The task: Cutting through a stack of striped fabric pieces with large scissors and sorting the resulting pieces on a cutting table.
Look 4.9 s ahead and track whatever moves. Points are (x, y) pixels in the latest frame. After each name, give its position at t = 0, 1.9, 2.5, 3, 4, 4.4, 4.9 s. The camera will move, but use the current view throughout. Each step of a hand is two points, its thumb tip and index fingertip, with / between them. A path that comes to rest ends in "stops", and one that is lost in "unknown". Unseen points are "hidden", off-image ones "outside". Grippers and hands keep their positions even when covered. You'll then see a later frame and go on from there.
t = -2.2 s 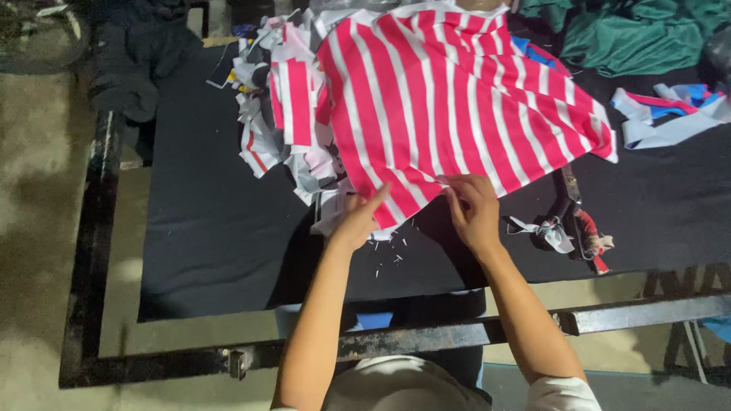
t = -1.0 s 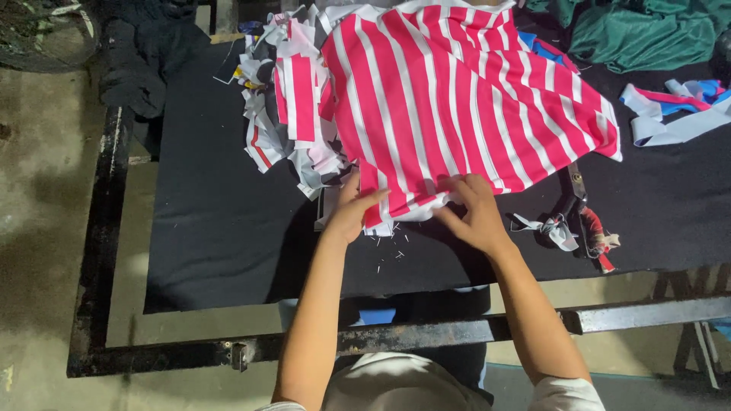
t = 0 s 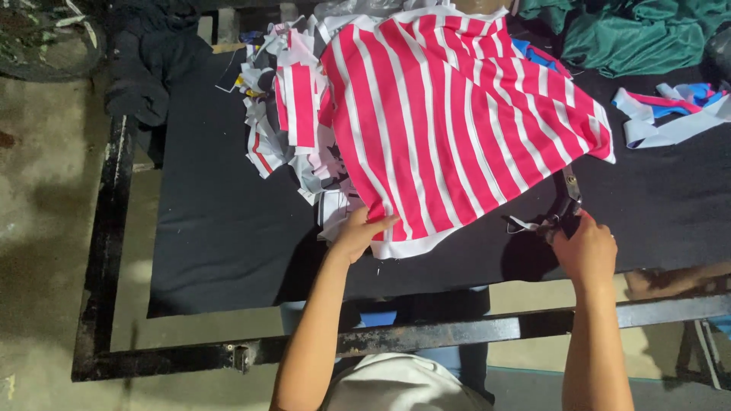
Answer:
large scissors with cloth-wrapped handles: (574, 208) (440, 321) (433, 298) (424, 283) stops
left hand: (398, 217)/(395, 206) (403, 218)/(393, 197) (405, 225)/(401, 200) (403, 222)/(395, 190) (403, 218)/(388, 174) stops
right hand: (554, 229)/(580, 214) outside (431, 348)/(437, 351) (449, 336)/(434, 343) (437, 336)/(429, 344) (427, 330)/(430, 345) (428, 330)/(434, 344)

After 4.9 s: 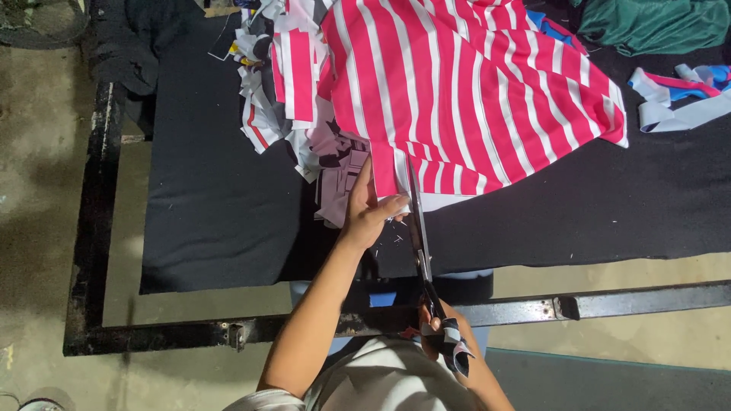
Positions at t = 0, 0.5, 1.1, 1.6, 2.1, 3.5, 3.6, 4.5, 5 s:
pink and white striped fabric: (461, 88) (461, 88) (461, 90) (462, 88) (462, 88) (455, 84) (461, 87) (453, 78) (448, 77)
large scissors with cloth-wrapped handles: (425, 269) (425, 269) (426, 267) (426, 267) (424, 267) (544, 186) (549, 158) (560, 125) (537, 118)
left hand: (403, 199)/(385, 152) (402, 199)/(384, 151) (407, 204)/(392, 154) (406, 204)/(390, 153) (403, 204)/(388, 153) (391, 179)/(381, 171) (394, 180)/(386, 175) (347, 131)/(342, 140) (329, 118)/(322, 126)
right hand: (427, 315)/(432, 329) (422, 321)/(434, 329) (440, 319)/(431, 329) (432, 315)/(431, 329) (425, 309)/(430, 329) (531, 214)/(552, 236) (533, 187)/(554, 203) (462, 160)/(457, 152) (489, 160)/(499, 136)

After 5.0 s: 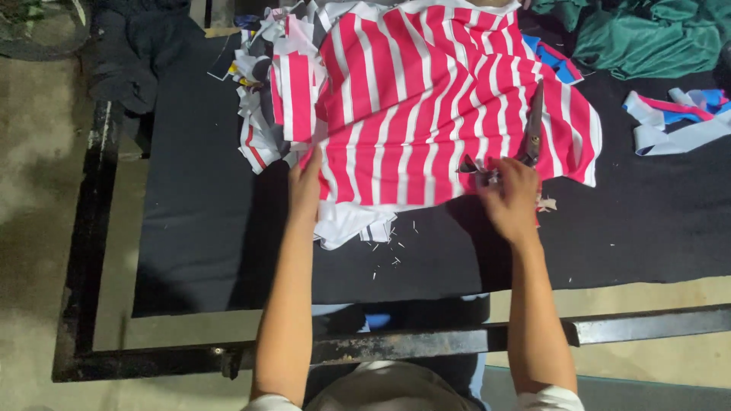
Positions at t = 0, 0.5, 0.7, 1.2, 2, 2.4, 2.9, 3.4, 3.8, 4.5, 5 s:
pink and white striped fabric: (445, 105) (446, 108) (446, 113) (427, 113) (426, 110) (424, 115) (432, 119) (436, 122) (435, 128) (438, 94) (441, 110)
large scissors with cloth-wrapped handles: (532, 148) (538, 162) (560, 178) (480, 198) (593, 199) stops
left hand: (326, 143)/(320, 149) (337, 170)/(335, 170) (338, 171)/(338, 171) (338, 171)/(339, 172) (332, 170)/(337, 183) (345, 171)/(352, 170) (346, 173)/(350, 175) (374, 180)/(363, 169) (369, 140)/(354, 140) (362, 122)/(356, 114) (366, 170)/(371, 161)
right hand: (485, 186)/(495, 163) (503, 185)/(533, 183) (525, 189)/(546, 199) (474, 205)/(478, 206) (556, 216)/(592, 206) (488, 180)/(502, 166) (565, 172)/(595, 161) (474, 183)/(483, 181) (493, 171)/(494, 170) (518, 87)/(538, 67) (549, 193)/(578, 185)

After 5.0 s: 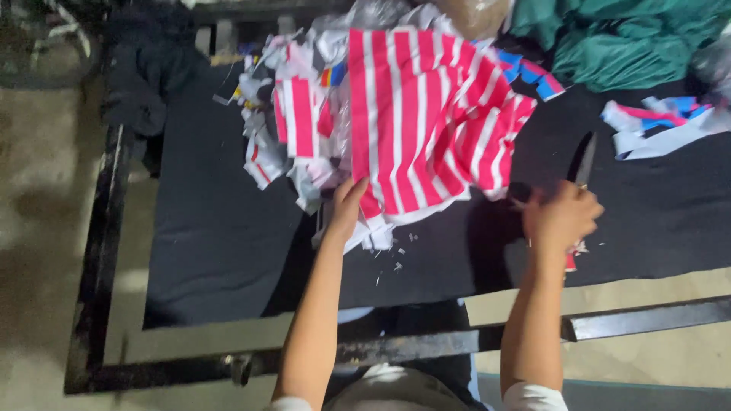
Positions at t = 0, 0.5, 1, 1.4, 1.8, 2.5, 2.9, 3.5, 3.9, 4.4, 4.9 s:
large scissors with cloth-wrapped handles: (578, 183) (570, 194) (563, 204) (550, 215) (548, 207) (556, 211) (540, 211) (415, 291) (400, 278) (391, 248) (386, 245)
left hand: (365, 178)/(369, 170) (370, 179)/(371, 170) (380, 187)/(374, 175) (380, 190)/(379, 181) (387, 186)/(380, 184) (383, 187)/(380, 184) (374, 180)/(377, 181) (373, 177)/(375, 180) (369, 176)/(370, 175) stops
right hand: (536, 192)/(562, 184) (549, 214)/(573, 217) (534, 213)/(552, 228) (545, 223)/(543, 220) (551, 206)/(545, 209) (554, 199)/(536, 201) (556, 228)/(525, 217) (450, 339)/(411, 326) (418, 325)/(392, 309) (409, 300)/(388, 283) (403, 292)/(386, 280)

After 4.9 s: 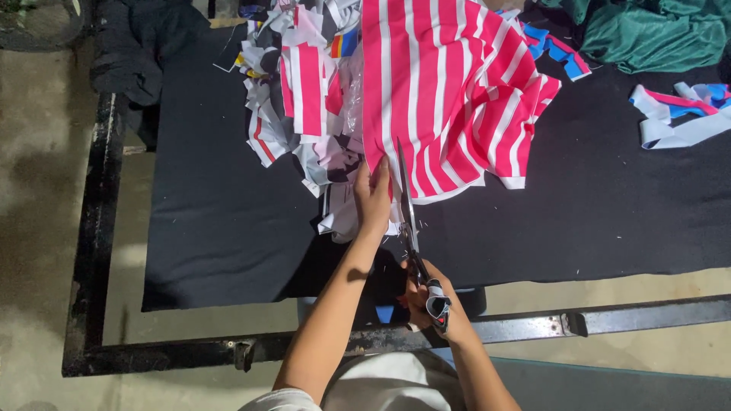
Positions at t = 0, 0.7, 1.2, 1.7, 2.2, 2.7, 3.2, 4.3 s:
right hand: (419, 288)/(399, 273) (409, 285)/(399, 271) (414, 282)/(401, 271) (412, 281)/(400, 273) (414, 281)/(400, 277) (413, 283)/(398, 277) (409, 283)/(399, 278) (408, 268)/(396, 263)

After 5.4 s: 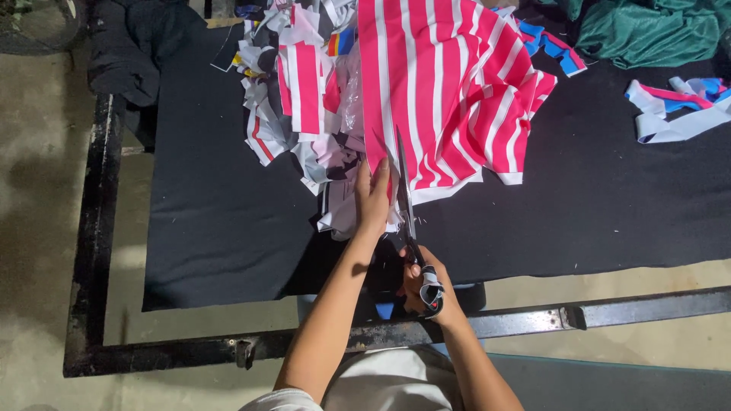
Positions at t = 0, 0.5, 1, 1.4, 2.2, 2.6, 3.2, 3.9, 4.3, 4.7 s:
pink and white striped fabric: (444, 91) (444, 92) (445, 92) (445, 92) (445, 93) (445, 92) (446, 95) (464, 88) stops
large scissors with cloth-wrapped handles: (411, 231) (410, 232) (409, 233) (409, 233) (409, 234) (409, 234) (483, 276) (563, 153) (566, 157) (559, 165)
left hand: (385, 165)/(375, 150) (385, 166)/(375, 151) (386, 166)/(374, 151) (386, 169)/(375, 154) (384, 166)/(375, 154) (382, 164)/(374, 152) (389, 164)/(381, 158) (399, 174)/(382, 150) (417, 169)/(409, 152) (398, 178)/(391, 171)
right hand: (410, 260)/(399, 255) (407, 261)/(397, 258) (407, 263)/(397, 260) (406, 261)/(397, 259) (405, 265)/(398, 262) (403, 270)/(396, 263) (486, 321)/(483, 288) (547, 180)/(558, 172) (546, 183)/(568, 165) (541, 189)/(558, 177)

